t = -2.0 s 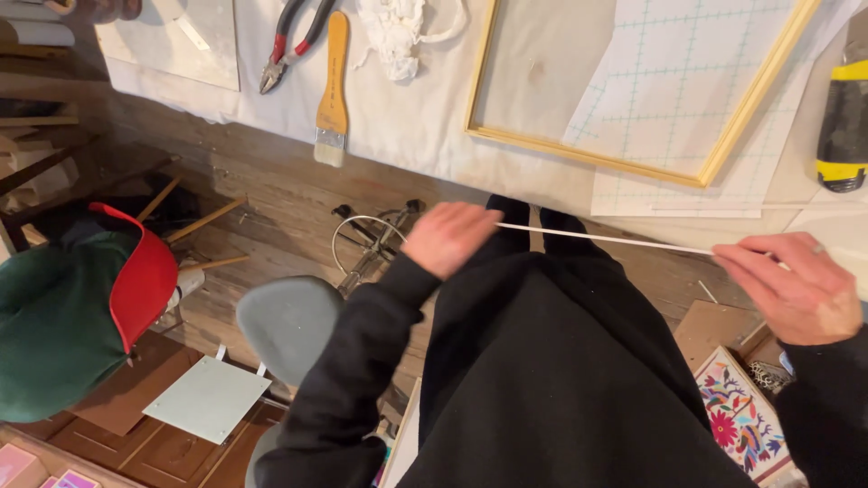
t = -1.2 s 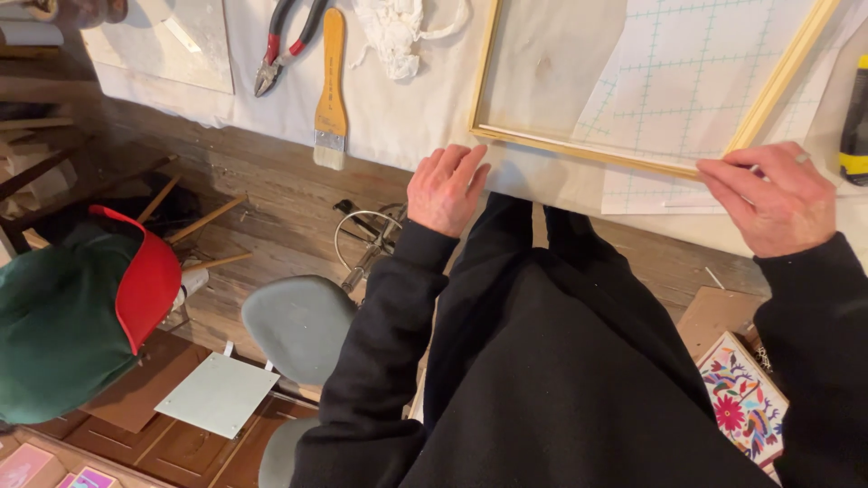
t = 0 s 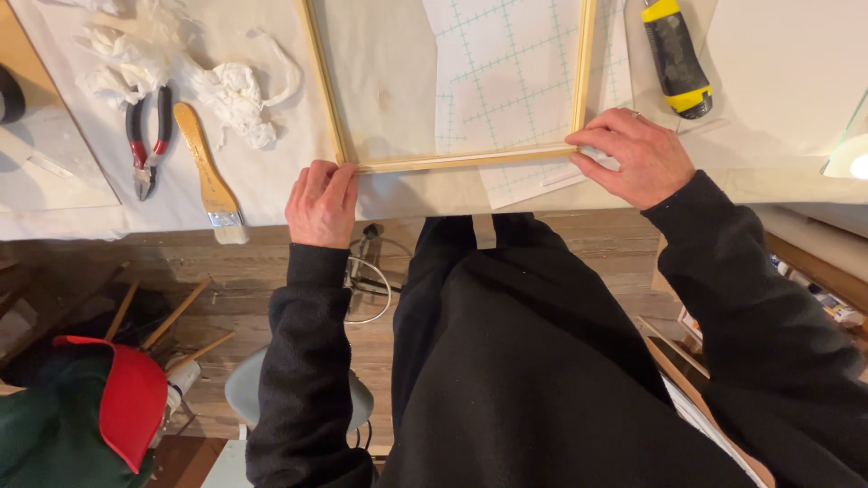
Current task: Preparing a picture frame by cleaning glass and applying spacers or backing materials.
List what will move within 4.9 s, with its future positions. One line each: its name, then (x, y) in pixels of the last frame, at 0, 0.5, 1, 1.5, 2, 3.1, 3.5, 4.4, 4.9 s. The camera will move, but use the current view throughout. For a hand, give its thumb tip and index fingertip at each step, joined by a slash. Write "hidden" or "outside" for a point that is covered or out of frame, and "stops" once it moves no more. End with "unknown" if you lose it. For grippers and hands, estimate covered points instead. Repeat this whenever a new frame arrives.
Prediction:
thin white spacer strip: (461, 157) (466, 152) (427, 212) (427, 170) (424, 175) (427, 173) (421, 172) stops
yellow and black utility knife: (675, 57) (675, 57) (675, 57) (760, 55) (555, 212) (537, 187) (534, 191) (531, 201) (581, 220)
left hand: (352, 178)/(353, 168) (403, 183)/(392, 160) (514, 199)/(529, 175) (500, 177)/(519, 149) (501, 175)/(521, 149) (498, 159)/(520, 141) (493, 161)/(518, 136) (495, 171)/(514, 141) (496, 175)/(512, 149)
right hand: (576, 161)/(575, 140) (580, 159)/(578, 145) (625, 123)/(644, 95) (736, 102)/(758, 61) (550, 234)/(568, 185) (534, 214)/(538, 167) (532, 215)/(537, 170) (530, 223)/(536, 178) (553, 223)/(578, 183)

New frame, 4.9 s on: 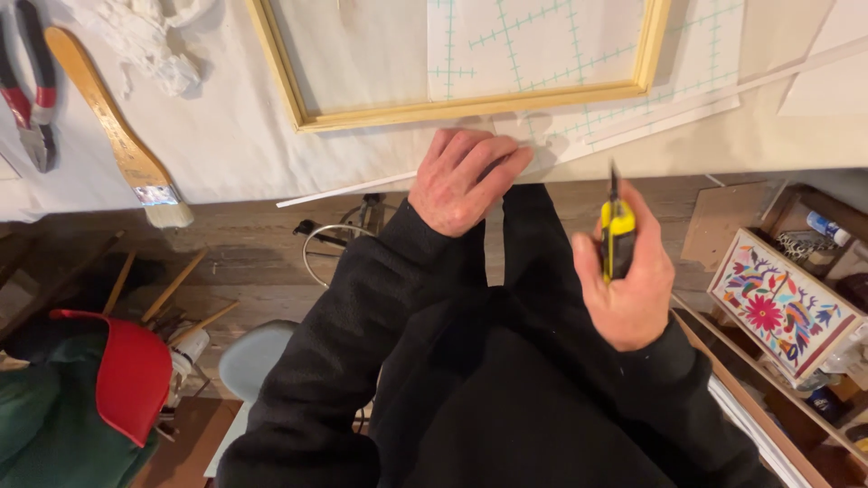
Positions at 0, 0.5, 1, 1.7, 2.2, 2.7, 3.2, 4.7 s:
thin white spacer strip: (404, 176) (405, 206) (432, 155) (432, 158) (439, 150) (433, 151) (435, 153) (450, 215)
yellow and black utility knife: (617, 236) (605, 207) (676, 158) (646, 145) (626, 132) (596, 123) (586, 122) (618, 198)
left hand: (506, 177)/(528, 145) (506, 216)/(535, 184) (493, 183)/(511, 151) (474, 184)/(491, 153) (476, 171)/(494, 138) (476, 167)/(490, 136) (481, 161)/(492, 139) (464, 230)/(473, 211)
right hand: (580, 236)/(616, 187) (574, 195)/(583, 182) (618, 158)/(647, 152) (598, 148)/(629, 132) (596, 146)/(621, 112) (583, 141)/(603, 103) (576, 146)/(596, 100) (555, 220)/(584, 192)

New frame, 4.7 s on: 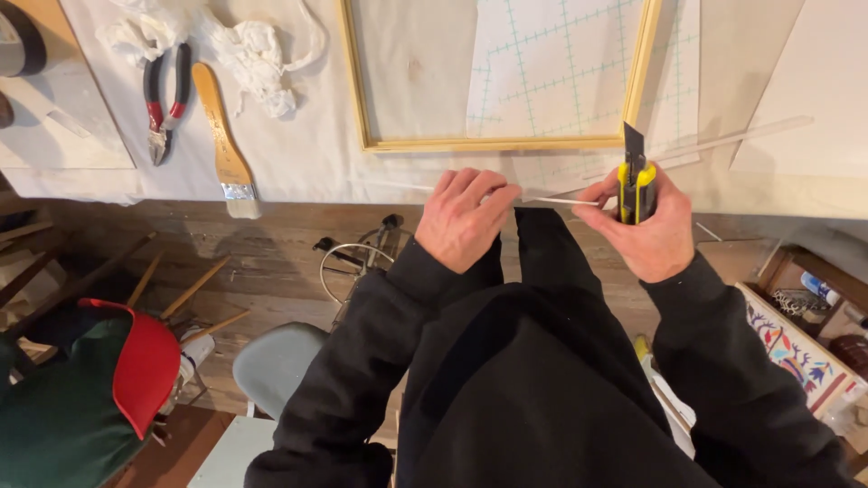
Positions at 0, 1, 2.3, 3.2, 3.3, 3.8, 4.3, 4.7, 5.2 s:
thin white spacer strip: (491, 195) (462, 402) (436, 483) (433, 481) (433, 481) (414, 472) (363, 479) (362, 485) outside
yellow and black utility knife: (635, 190) (600, 409) outside outside outside outside outside outside outside
left hand: (503, 207)/(515, 188) (507, 405)/(512, 386) outside outside outside outside outside outside outside
right hand: (579, 209)/(606, 187) (574, 394)/(568, 368) outside outside outside outside outside outside outside

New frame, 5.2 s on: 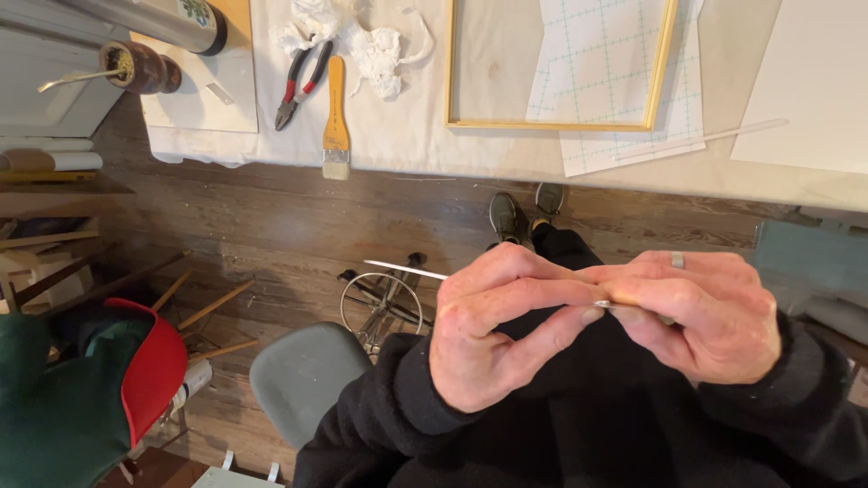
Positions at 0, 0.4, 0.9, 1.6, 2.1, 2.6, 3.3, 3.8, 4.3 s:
thin white spacer strip: (454, 279) (452, 276) (486, 255) (496, 130) (502, 124) (501, 115) stops
yellow and black utility knife: (635, 310) (640, 304) (638, 279) (631, 239) (619, 183) (606, 166) (601, 167) stops
left hand: (590, 318)/(593, 293) (588, 305)/(592, 284) (597, 263)/(600, 246) (584, 129)/(591, 109) (569, 127)/(587, 101) stops
right hand: (609, 301)/(614, 284) (607, 294)/(611, 279) (601, 271)/(604, 258) (643, 186)/(621, 185) (602, 186)/(622, 145) (597, 174)/(609, 134) (590, 168)/(599, 126) stops

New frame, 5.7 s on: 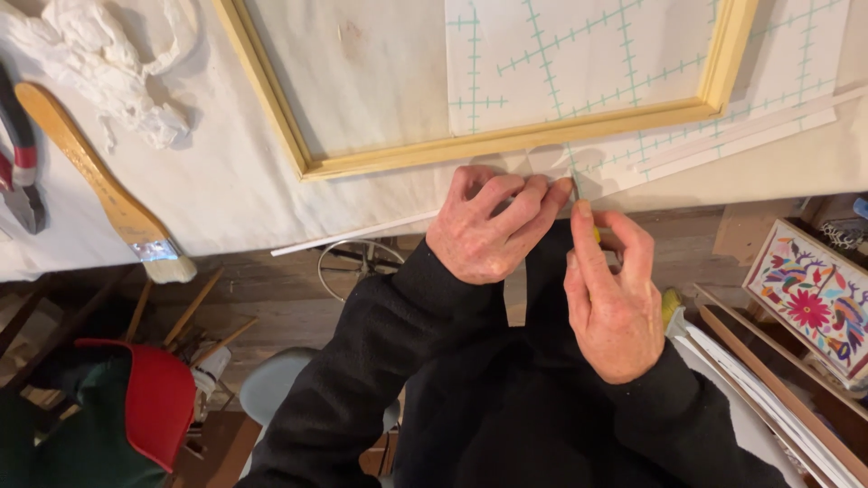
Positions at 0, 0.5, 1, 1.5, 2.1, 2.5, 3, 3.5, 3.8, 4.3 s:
right hand: (575, 256)/(578, 207) (583, 271)/(593, 221) (580, 253)/(590, 203) (577, 254)/(587, 202) stops

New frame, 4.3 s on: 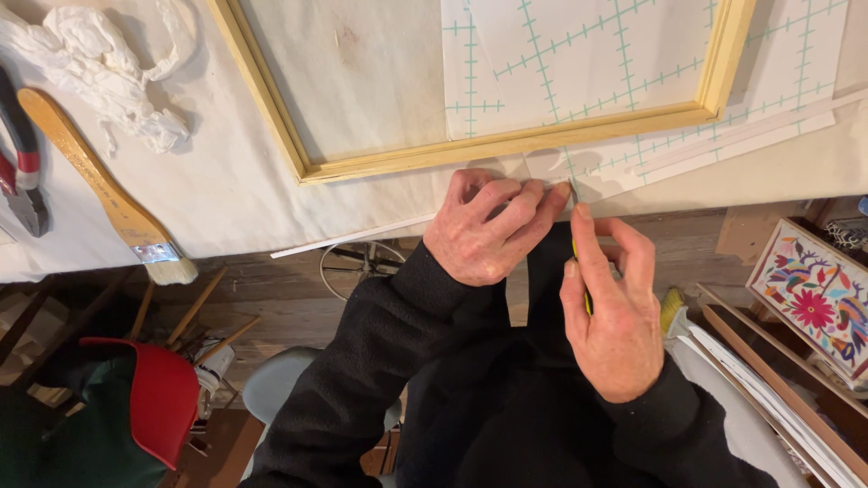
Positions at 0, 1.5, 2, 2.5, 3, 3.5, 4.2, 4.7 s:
yellow and black utility knife: (580, 264) (593, 254) (581, 253) (585, 267) (587, 261) (579, 261) (605, 246) (640, 268)
right hand: (571, 265)/(579, 209) (583, 264)/(591, 210) (573, 258)/(580, 206) (572, 263)/(576, 208) (580, 268)/(590, 215) (570, 260)/(577, 209) (582, 266)/(568, 213) (605, 254)/(647, 199)

